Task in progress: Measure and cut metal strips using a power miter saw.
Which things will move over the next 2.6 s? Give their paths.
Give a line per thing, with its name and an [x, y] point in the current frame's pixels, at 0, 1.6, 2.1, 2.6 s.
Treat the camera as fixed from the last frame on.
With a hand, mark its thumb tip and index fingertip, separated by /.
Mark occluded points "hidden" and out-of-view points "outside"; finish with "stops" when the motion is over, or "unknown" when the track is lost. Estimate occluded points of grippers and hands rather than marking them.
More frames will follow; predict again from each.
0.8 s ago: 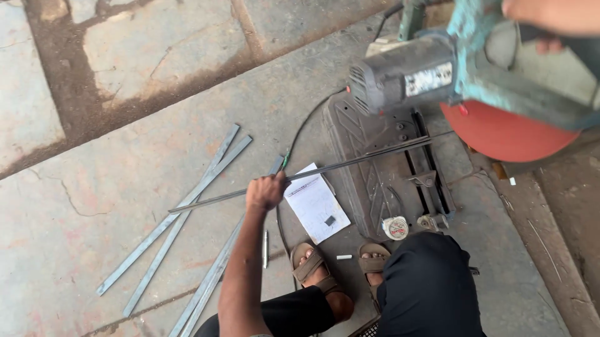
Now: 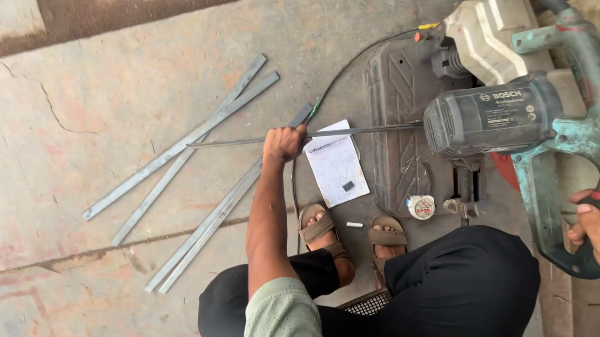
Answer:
right hand: [579, 214]/[577, 207] [592, 210]/[587, 215] unknown

